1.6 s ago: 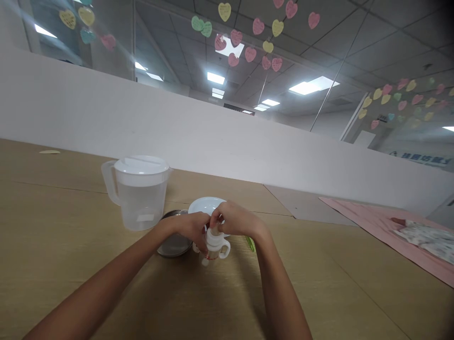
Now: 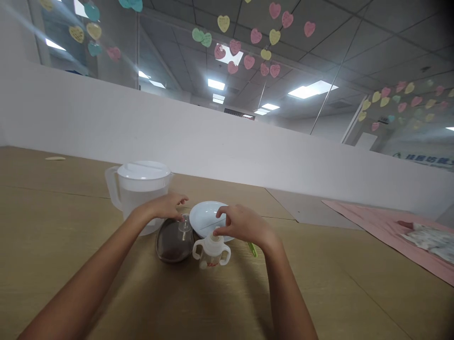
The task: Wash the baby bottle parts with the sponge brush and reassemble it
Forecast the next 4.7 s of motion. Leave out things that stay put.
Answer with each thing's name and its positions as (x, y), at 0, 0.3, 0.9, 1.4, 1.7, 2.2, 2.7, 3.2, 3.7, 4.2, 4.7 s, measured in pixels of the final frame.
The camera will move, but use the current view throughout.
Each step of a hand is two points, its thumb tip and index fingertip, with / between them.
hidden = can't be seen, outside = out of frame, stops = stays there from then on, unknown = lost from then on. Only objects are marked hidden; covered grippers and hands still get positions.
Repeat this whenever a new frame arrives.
clear plastic bottle cap: (184, 227) (181, 224) (217, 232) (217, 233) (215, 233) (215, 234) (215, 236) (231, 217) hidden hidden hidden
left hand: (185, 221)/(189, 201) (182, 225)/(186, 217) (218, 242)/(217, 211) (215, 244)/(215, 222) (215, 254)/(213, 228) (216, 260)/(214, 231) (214, 263)/(214, 233) (211, 262)/(211, 231) (213, 262)/(211, 231) (216, 262)/(213, 231) (214, 264)/(214, 234)
right hand: (215, 235)/(217, 220) (219, 231)/(221, 217) (221, 242)/(221, 227) (221, 243)/(217, 227) (221, 245)/(217, 227) (212, 251)/(211, 231) (212, 250)/(209, 233) (228, 229)/(225, 210) (214, 232)/(217, 226) (207, 259)/(211, 247) (214, 245)/(213, 242)

